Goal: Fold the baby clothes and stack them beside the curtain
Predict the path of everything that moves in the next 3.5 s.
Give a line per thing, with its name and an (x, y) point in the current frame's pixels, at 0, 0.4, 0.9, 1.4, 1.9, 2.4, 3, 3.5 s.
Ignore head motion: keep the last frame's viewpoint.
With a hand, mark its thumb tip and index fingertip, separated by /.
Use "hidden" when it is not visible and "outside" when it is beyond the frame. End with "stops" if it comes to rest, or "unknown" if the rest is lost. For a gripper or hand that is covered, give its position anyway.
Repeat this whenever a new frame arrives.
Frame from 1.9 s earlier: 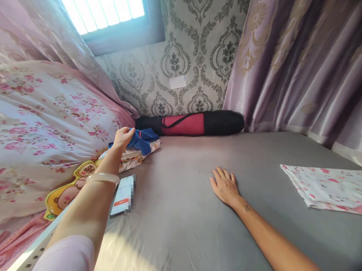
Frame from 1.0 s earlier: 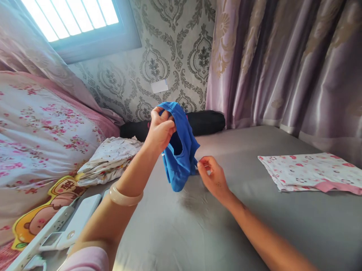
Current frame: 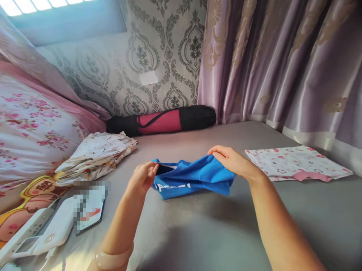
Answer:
blue Pepsi T-shirt: (192, 178) (189, 182) (190, 183) (191, 183) (186, 181) (183, 182) (184, 183) (178, 161)
left hand: (157, 165)/(152, 161) (167, 174)/(161, 166) (194, 171)/(194, 171) (194, 171)/(193, 168) (189, 168)/(192, 165) (162, 166)/(169, 161) (168, 170)/(169, 169) (144, 131)/(149, 127)
right hand: (213, 154)/(207, 157) (219, 169)/(215, 171) (204, 173)/(202, 176) (199, 169)/(198, 167) (200, 169)/(198, 170) (202, 176)/(201, 177) (204, 180)/(203, 180) (205, 129)/(201, 128)

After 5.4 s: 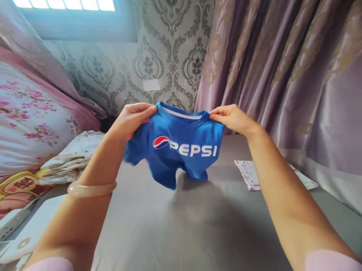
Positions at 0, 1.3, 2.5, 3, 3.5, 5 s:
blue Pepsi T-shirt: (178, 149) (181, 168) (181, 189) (181, 188) (180, 187) hidden
left hand: (157, 111)/(158, 114) (141, 98)/(142, 88) (167, 147)/(167, 149) (170, 146)/(167, 148) (175, 154)/(175, 150) (205, 170)/(205, 163)
right hand: (209, 118)/(208, 120) (231, 99)/(225, 99) (195, 148)/(193, 149) (191, 148)/(191, 148) (214, 151)/(210, 153) unknown

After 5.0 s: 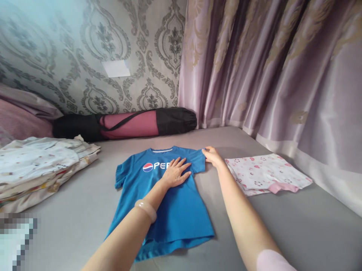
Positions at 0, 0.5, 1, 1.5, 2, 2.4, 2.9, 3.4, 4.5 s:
blue Pepsi T-shirt: hidden (166, 198) (165, 196) (165, 197) (162, 197) (160, 197) stops
left hand: (190, 173)/(191, 164) (193, 176)/(193, 165) (149, 157)/(150, 154) (124, 162)/(124, 163) (119, 159)/(117, 161) (120, 164)/(117, 164) (118, 168)/(124, 163) (109, 163)/(115, 159) (118, 201)/(125, 192)

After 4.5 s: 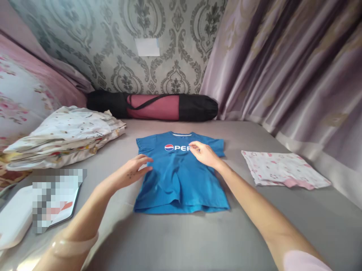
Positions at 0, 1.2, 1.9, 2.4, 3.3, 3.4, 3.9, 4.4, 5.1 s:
left hand: (151, 167)/(154, 162) (137, 204)/(143, 195) (133, 208)/(143, 203) (151, 182)/(149, 183) (157, 198)/(160, 180) (150, 203)/(155, 184) (174, 177)/(177, 169) (181, 183)/(174, 167) (181, 183)/(175, 167)
right hand: (190, 149)/(188, 146) (234, 205)/(218, 195) (240, 213)/(219, 213) (218, 182)/(210, 181) (208, 205)/(198, 188) (215, 217)/(202, 199) (183, 227)/(171, 207) (185, 157)/(187, 149) (185, 137)/(190, 133)

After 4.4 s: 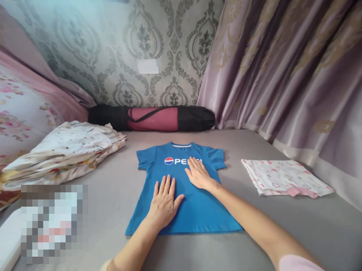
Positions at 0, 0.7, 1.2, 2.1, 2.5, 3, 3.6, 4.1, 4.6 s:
left hand: (183, 196)/(175, 179) (183, 196)/(176, 179) (178, 192)/(164, 179) (177, 193)/(163, 179) (176, 194)/(163, 179) (183, 183)/(171, 185) (230, 160)/(222, 157) (219, 154)/(220, 154) (196, 143)/(194, 144)
right hand: (186, 168)/(188, 160) (185, 147)/(189, 143) (161, 156)/(165, 148) (173, 169)/(174, 159) (206, 217)/(197, 198) (233, 200)/(227, 206) (229, 208)/(231, 212) (232, 218)/(227, 208) (230, 226)/(215, 207)

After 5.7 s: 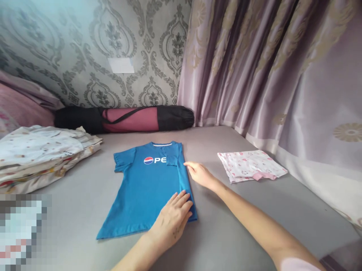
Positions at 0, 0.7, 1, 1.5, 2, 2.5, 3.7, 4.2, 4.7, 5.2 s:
left hand: (189, 214)/(195, 206) (199, 239)/(200, 209) (200, 240)/(200, 208) (199, 235)/(196, 204) (200, 240)/(200, 210) (180, 203)/(178, 213) (132, 183)/(131, 185) (122, 190)/(117, 198) (122, 195)/(117, 202) (123, 197)/(118, 203)
right hand: (189, 167)/(182, 165) (175, 148)/(178, 143) (174, 145)/(177, 141) (164, 152)/(167, 146) (160, 156)/(162, 148) (177, 159)/(180, 152) (173, 203)/(175, 185) (167, 161)/(171, 153) (169, 147)/(175, 143) (145, 150)/(143, 150)

